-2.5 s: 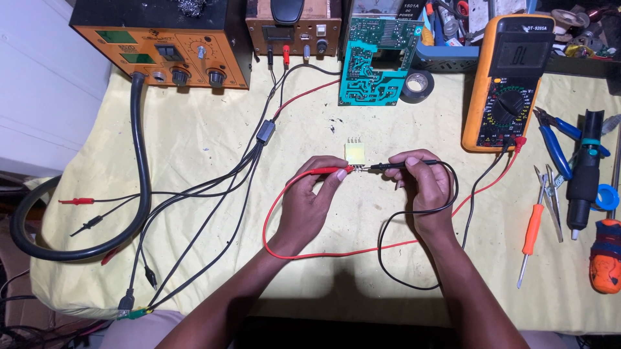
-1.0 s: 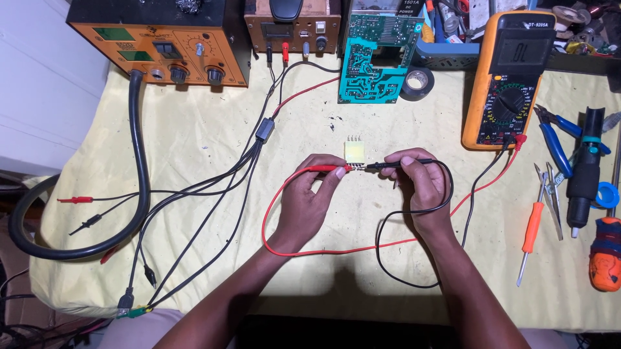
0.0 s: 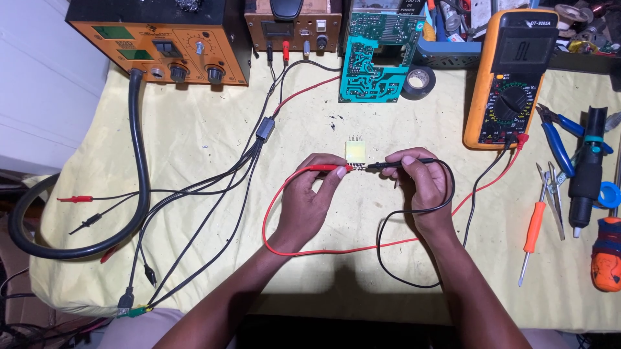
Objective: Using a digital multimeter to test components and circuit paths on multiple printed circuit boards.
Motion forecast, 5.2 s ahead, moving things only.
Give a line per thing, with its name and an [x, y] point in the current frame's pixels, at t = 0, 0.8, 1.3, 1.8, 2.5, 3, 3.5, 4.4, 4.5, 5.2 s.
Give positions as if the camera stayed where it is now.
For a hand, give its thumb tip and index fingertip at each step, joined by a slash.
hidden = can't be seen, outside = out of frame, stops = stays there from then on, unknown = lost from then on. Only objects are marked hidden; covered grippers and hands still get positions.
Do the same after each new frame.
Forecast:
right hand: [403, 159]/[386, 160] [399, 159]/[382, 159] [399, 159]/[382, 159] [400, 160]/[381, 161] [407, 158]/[390, 159] [405, 160]/[387, 162] [404, 159]/[387, 162] [401, 160]/[384, 161] [401, 160]/[384, 161] [404, 159]/[390, 145]

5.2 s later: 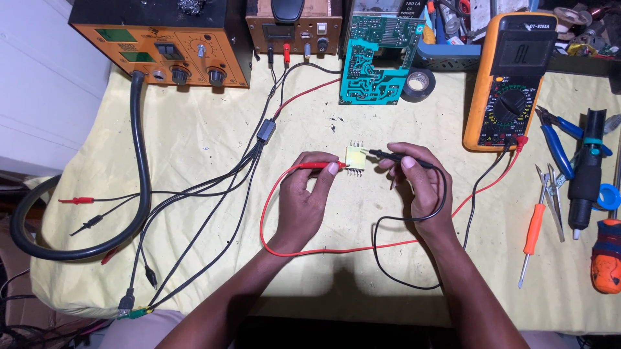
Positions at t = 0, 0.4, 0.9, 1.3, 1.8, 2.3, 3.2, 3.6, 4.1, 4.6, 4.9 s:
black multimeter probe: [397, 157] [395, 152] [388, 155] [382, 157] [382, 156] [382, 155] [393, 153] [393, 154] [392, 154] [397, 154] [397, 154]
right hand: [404, 160]/[390, 147] [402, 155]/[387, 142] [397, 157]/[380, 145] [386, 160]/[371, 146] [385, 158]/[371, 144] [386, 158]/[373, 143] [402, 154]/[387, 144] [401, 153]/[385, 145] [399, 154]/[384, 145] [406, 153]/[390, 145] [407, 154]/[391, 147]

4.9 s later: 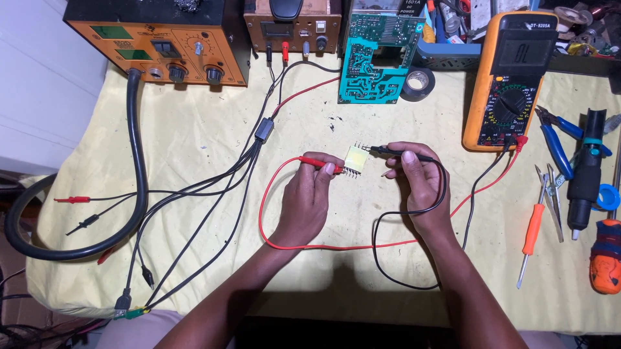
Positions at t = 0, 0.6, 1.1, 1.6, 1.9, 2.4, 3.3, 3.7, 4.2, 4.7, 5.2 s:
red multimeter probe: [321, 164] [321, 164] [321, 164] [321, 163] [320, 163] [320, 164] [330, 180] [326, 176] [330, 178] [336, 185] [479, 149]
black multimeter probe: [397, 153] [397, 153] [402, 152] [401, 153] [400, 153] [400, 153] [371, 147] [376, 139] [450, 114] [357, 169] [505, 125]
small yellow transformer with pins: [356, 159] [356, 159] [356, 159] [356, 159] [356, 159] [356, 159] [356, 158] [355, 160] [422, 133] [430, 135] [430, 135]
left hand: [327, 164]/[335, 165] [328, 164]/[335, 165] [328, 164]/[335, 165] [327, 163]/[334, 164] [327, 163]/[334, 164] [327, 163]/[334, 165] [343, 177]/[350, 159] [338, 175]/[347, 161] [343, 174]/[351, 162] [347, 185]/[366, 181] [368, 76]/[333, 41]
right hand: [407, 153]/[391, 146] [405, 153]/[389, 146] [414, 150]/[395, 144] [412, 150]/[395, 146] [412, 150]/[395, 146] [412, 151]/[394, 146] [342, 191]/[353, 170] [344, 185]/[357, 166] [398, 149]/[424, 132] [354, 192]/[344, 176] [471, 140]/[473, 140]

